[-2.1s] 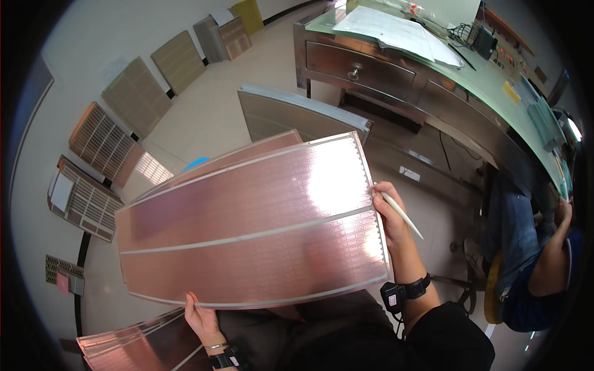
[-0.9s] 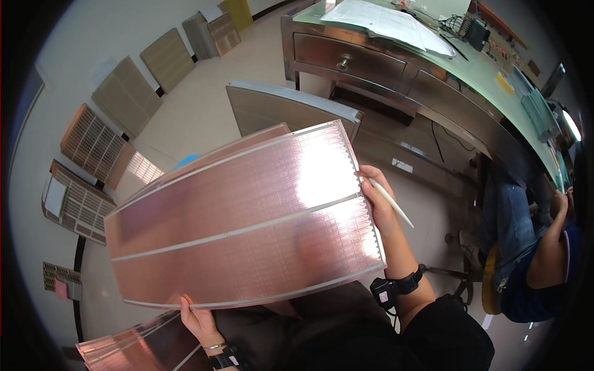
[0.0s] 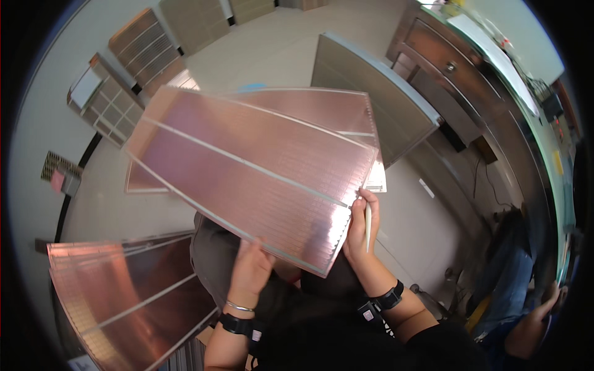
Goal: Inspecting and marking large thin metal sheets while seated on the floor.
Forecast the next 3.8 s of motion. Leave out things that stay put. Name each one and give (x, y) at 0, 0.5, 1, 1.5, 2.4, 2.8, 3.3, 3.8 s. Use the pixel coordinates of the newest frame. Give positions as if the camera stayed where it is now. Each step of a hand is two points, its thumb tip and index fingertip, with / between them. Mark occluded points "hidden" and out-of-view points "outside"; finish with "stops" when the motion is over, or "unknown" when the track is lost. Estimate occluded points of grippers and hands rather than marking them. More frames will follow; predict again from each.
large copper circuit sheet: (237, 161) (226, 162) (219, 156) (225, 154) (234, 156) stops
white pen-shaped craft knife: (368, 225) (402, 228) (324, 260) (318, 269) stops
left hand: (252, 237)/(255, 222) (252, 241)/(249, 225) (265, 250)/(269, 235) (288, 261)/(290, 246) stops
right hand: (361, 200)/(359, 193) (382, 207)/(372, 194) (303, 255)/(302, 249) (305, 261)/(295, 256) stops

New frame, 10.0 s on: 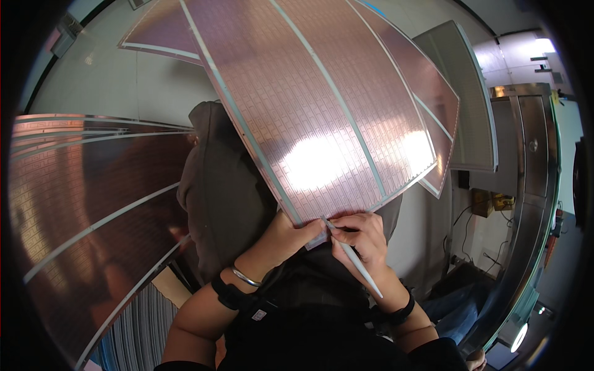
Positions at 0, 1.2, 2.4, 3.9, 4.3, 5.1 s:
white pen-shaped craft knife: (356, 262) (360, 260) (357, 261) (365, 216) (369, 217) (364, 248)
left hand: (321, 224)/(324, 202) (323, 226)/(327, 203) (320, 239)/(331, 223) (323, 234)/(334, 217) (322, 231)/(331, 213) (319, 234)/(331, 222)
right hand: (336, 234)/(340, 234) (337, 234)/(342, 234) (329, 246)/(331, 242) (323, 226)/(334, 219) (320, 218)/(332, 212) (324, 240)/(330, 235)

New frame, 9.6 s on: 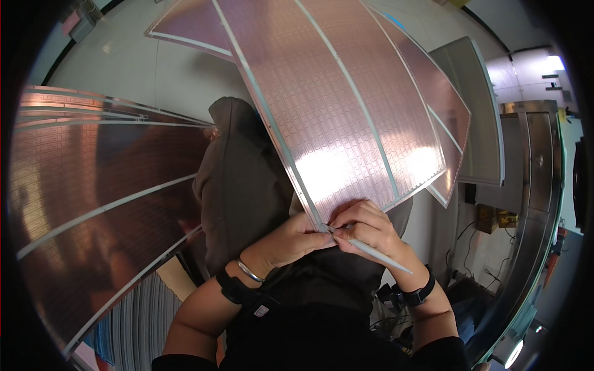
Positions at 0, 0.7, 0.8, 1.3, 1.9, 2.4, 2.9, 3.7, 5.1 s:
white pen-shaped craft knife: (373, 251) (379, 245) (394, 232) (405, 261) (388, 271) (411, 229) (398, 238) stops
left hand: (329, 236)/(343, 227) (329, 235)/(342, 225) (327, 219)/(344, 211) (318, 257)/(324, 245) (327, 278)/(323, 271) (295, 208)/(295, 201) (309, 194)/(310, 173) stops
right hand: (336, 236)/(345, 234) (336, 234)/(345, 230) (351, 225)/(359, 221) (362, 265)/(369, 258) (345, 280)/(348, 273) (385, 209)/(392, 203) (379, 214)/(386, 210) stops

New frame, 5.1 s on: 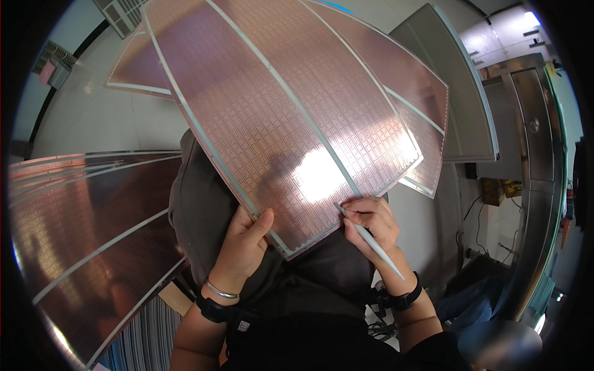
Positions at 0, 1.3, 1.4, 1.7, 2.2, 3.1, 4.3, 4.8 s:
large copper circuit sheet: (283, 87) (284, 86) hidden hidden hidden (279, 83) (247, 110) (249, 117)
white pen-shaped craft knife: (373, 243) (371, 246) (371, 247) (367, 248) (372, 247) (413, 233) hidden (447, 337)
right hand: (346, 217)/(355, 217) (347, 216)/(353, 218) (346, 216)/(353, 218) (344, 216)/(352, 218) (346, 216)/(353, 218) (393, 208)/(398, 204) unknown

